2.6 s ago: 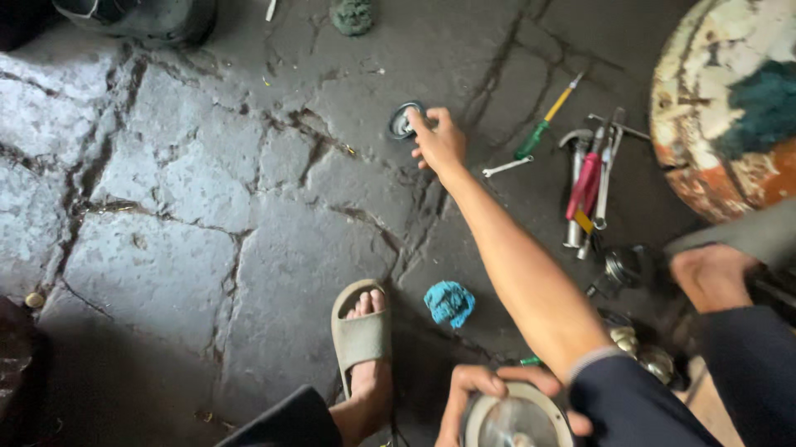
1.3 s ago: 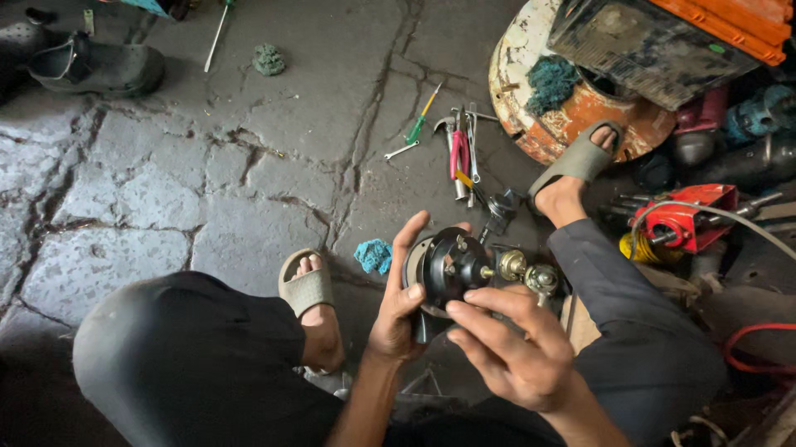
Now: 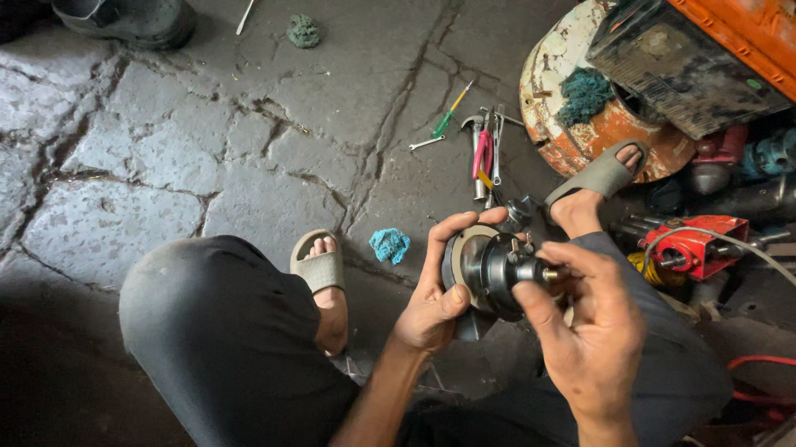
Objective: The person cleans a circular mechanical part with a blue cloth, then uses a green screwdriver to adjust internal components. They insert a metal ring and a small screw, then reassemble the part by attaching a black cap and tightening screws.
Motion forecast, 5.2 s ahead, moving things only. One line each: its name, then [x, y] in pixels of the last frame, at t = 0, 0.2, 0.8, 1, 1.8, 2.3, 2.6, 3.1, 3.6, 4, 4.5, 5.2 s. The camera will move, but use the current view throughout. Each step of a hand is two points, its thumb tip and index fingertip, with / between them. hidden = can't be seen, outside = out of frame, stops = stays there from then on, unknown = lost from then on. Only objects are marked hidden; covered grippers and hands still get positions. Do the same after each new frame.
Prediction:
round horn housing with flared outlet: [470, 276] [470, 277] [468, 283] [466, 285] [467, 292] [467, 293] [467, 295] [465, 296] [439, 274] [436, 267] [429, 247] [431, 267]
black cap with metal terminals: [507, 272] [509, 273] [504, 272] [500, 273] [499, 282] [499, 283] [499, 283] [498, 286] [466, 266] [444, 250] [432, 231] [435, 245]
small screw: hidden hidden hidden hidden hidden hidden hidden hidden hidden hidden [441, 222] [464, 249]
left hand: [462, 295]/[475, 214] [465, 297]/[478, 218] [469, 306]/[490, 222] [469, 308]/[492, 225] [460, 307]/[495, 226] [461, 307]/[500, 228] [461, 307]/[498, 228] [467, 309]/[495, 238] [457, 287]/[448, 235] [422, 265]/[417, 222] [411, 242]/[411, 214] [405, 257]/[415, 224]
right hand: [525, 285]/[552, 252] [533, 284]/[562, 249] [524, 286]/[550, 262] [522, 284]/[546, 261] [506, 303]/[536, 280] [508, 311]/[537, 283] [507, 308]/[535, 283] [503, 311]/[532, 284] [524, 266]/[512, 243] [464, 221]/[465, 217] [441, 217]/[441, 211] [462, 204]/[462, 201]

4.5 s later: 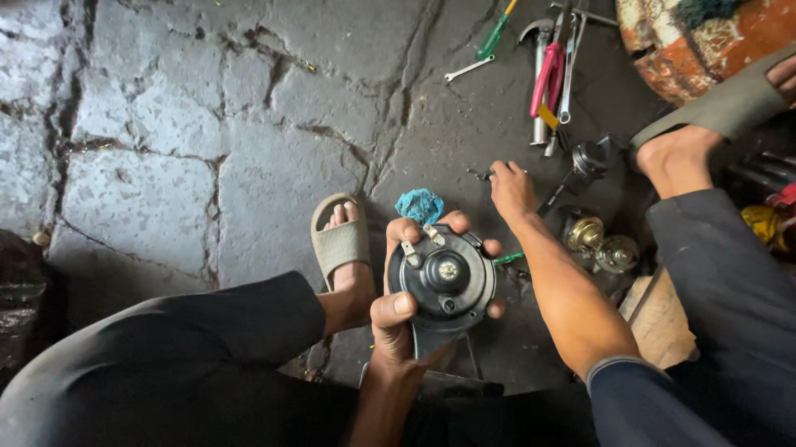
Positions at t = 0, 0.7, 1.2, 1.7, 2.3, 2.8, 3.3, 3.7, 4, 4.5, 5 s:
round horn housing with flared outlet: [438, 300] [437, 335] [466, 401] [455, 384] [459, 414] [463, 425] [458, 427] [459, 411] [456, 419] [463, 415] [482, 384]
black cap with metal terminals: [444, 273] [444, 303] [481, 360] [483, 357] [490, 386] [493, 395] [488, 402] [477, 376] [472, 389] [472, 387] [490, 352]
small screw: [485, 176] [504, 249] [542, 395] [527, 371] hidden hidden hidden hidden hidden hidden hidden
left hand: [408, 302]/[417, 237] [398, 327]/[419, 263] [436, 398]/[447, 295] [465, 411]/[449, 295] outside/[460, 321] outside/[462, 333] outside/[450, 328] [437, 422]/[436, 302] [386, 438]/[439, 302] [349, 403]/[454, 292] [422, 384]/[467, 298]
right hand: [486, 170]/[486, 162] [511, 163]/[512, 158] [558, 392]/[575, 392] [532, 368]/[554, 362] [550, 369]/[559, 350] [544, 365]/[557, 348] [539, 386]/[556, 367] [525, 266]/[527, 246] [511, 273]/[517, 255] [495, 265]/[509, 244] [508, 245]/[521, 218]

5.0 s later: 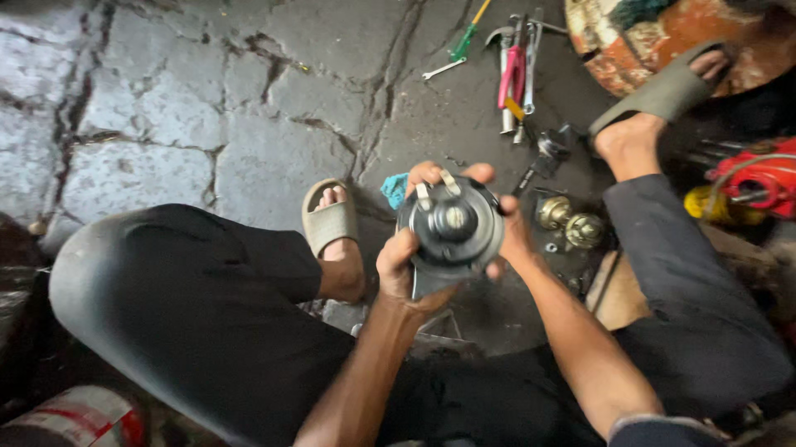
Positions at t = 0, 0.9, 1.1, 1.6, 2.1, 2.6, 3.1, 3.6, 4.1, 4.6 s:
round horn housing with flared outlet: [446, 248] [436, 270] [435, 271] [440, 269] stops
black cap with metal terminals: [451, 221] [447, 237] [446, 237] [455, 236] stops
green screwdriver: hidden [573, 242] [567, 241] [532, 250] [534, 249] [545, 259] [544, 262] [545, 270] [546, 273] [533, 279]
left hand: [397, 242]/[432, 185] [420, 254]/[428, 191] [419, 253]/[428, 195] [434, 248]/[440, 187] [436, 247]/[442, 187] [435, 248]/[443, 188] [435, 249]/[441, 188] [438, 253]/[444, 192] stops
right hand: [481, 215]/[492, 190] [569, 236]/[649, 179] [560, 233]/[632, 175] [518, 250]/[564, 177] [555, 243]/[566, 181] [537, 241]/[561, 169] [559, 266]/[564, 182] [544, 277]/[551, 190] [527, 265]/[547, 182] [550, 288]/[557, 205]

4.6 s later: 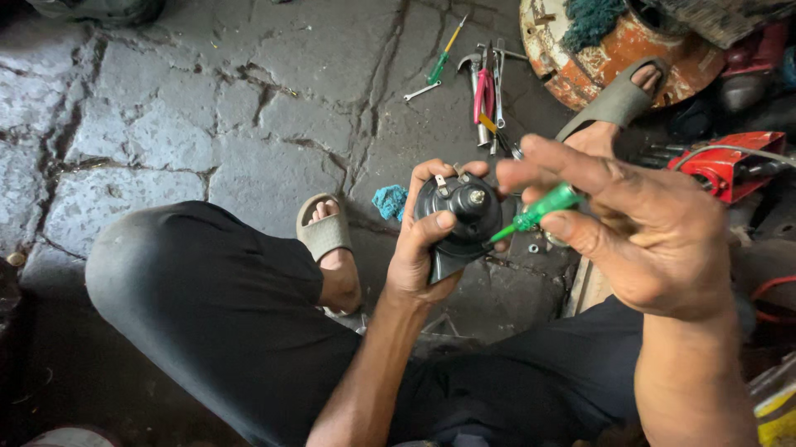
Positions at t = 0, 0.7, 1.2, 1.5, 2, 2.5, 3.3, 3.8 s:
round horn housing with flared outlet: [451, 238] [451, 238] [451, 237] [451, 236] [450, 231] [443, 220] [412, 180] [441, 205]
black cap with metal terminals: [464, 209] [464, 208] [464, 206] [463, 206] [463, 201] [452, 195] [428, 177] [464, 205]
green screwdriver: [535, 215] [533, 217] [537, 207] [536, 204] [532, 202] [564, 176] [510, 149] [494, 140]
small screw: hidden hidden hidden hidden hidden hidden [436, 174] [458, 129]
left hand: [448, 217]/[446, 175] [451, 218]/[446, 173] [450, 216]/[445, 172] [449, 216]/[444, 171] [449, 211]/[445, 168] [439, 202]/[432, 161] [420, 181]/[416, 162] [468, 229]/[454, 176]
right hand: [549, 221]/[548, 152] [534, 210]/[551, 162] [567, 205]/[568, 160] [559, 186]/[566, 155] [558, 200]/[560, 160] [605, 135]/[608, 109] [438, 172]/[440, 169] [467, 136]/[466, 129]

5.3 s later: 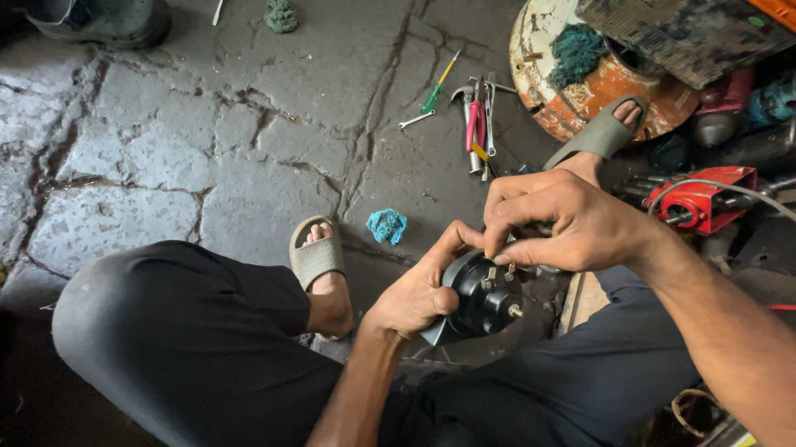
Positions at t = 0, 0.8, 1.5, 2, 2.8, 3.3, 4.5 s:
round horn housing with flared outlet: [460, 298] [461, 275] [456, 267] [461, 275] [465, 283] stops
black cap with metal terminals: [493, 299] [493, 270] [487, 264] [493, 267] [497, 275] stops
green screwdriver: hidden hidden [546, 191] [587, 231] [547, 228] stops
small screw: [490, 260] [483, 241] hidden hidden hidden hidden hidden
left hand: [459, 302]/[487, 250] [500, 302]/[478, 235] [466, 285]/[472, 219] [453, 280]/[473, 221] [457, 286]/[481, 228] [465, 287]/[480, 230] [471, 285]/[486, 229]
right hand: [506, 261]/[496, 254] [492, 247]/[488, 241] [523, 217]/[495, 188] [592, 228]/[663, 189] [544, 231]/[581, 190] [535, 226]/[572, 191] [572, 216]/[601, 167]

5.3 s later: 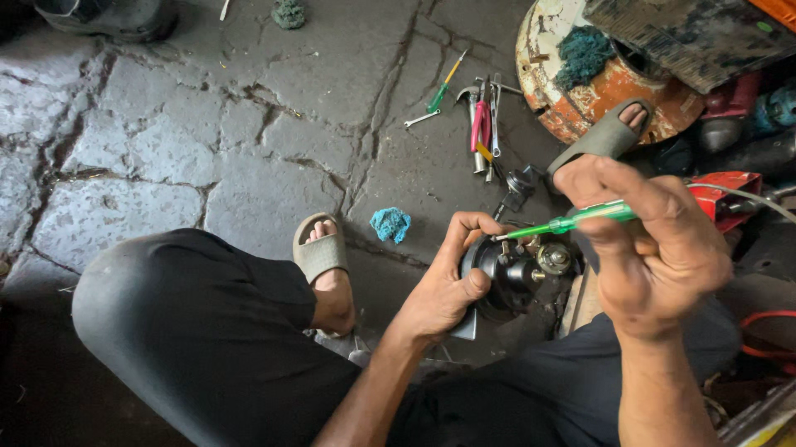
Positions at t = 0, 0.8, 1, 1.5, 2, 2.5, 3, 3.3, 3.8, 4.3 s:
round horn housing with flared outlet: [478, 279] [478, 280] [477, 281] [485, 291] [476, 281] [476, 273] [475, 278] [465, 270] [474, 284] [475, 281]
black cap with metal terminals: [511, 272] [510, 272] [509, 272] [517, 283] [507, 272] [502, 279] [499, 284] [488, 276] [497, 291] [493, 286]
green screwdriver: [563, 223] [560, 221] [558, 224] [562, 231] [556, 234] [552, 271] [545, 278] [526, 270] [527, 283] [524, 282]
left hand: [477, 277]/[496, 228] [477, 275]/[498, 233] [477, 275]/[498, 236] [486, 278]/[511, 241] [491, 277]/[503, 231] [507, 307]/[511, 239] [501, 310]/[510, 235] [489, 302]/[498, 221] [493, 315]/[513, 233] [493, 312]/[506, 225]
right hand: [579, 209]/[606, 159] [583, 214]/[606, 163] [570, 214]/[593, 170] [573, 209]/[587, 166] [574, 234]/[583, 204] [581, 294]/[579, 265] [560, 298]/[571, 266] [540, 284]/[537, 301] [543, 287]/[543, 300] [529, 301]/[551, 299]

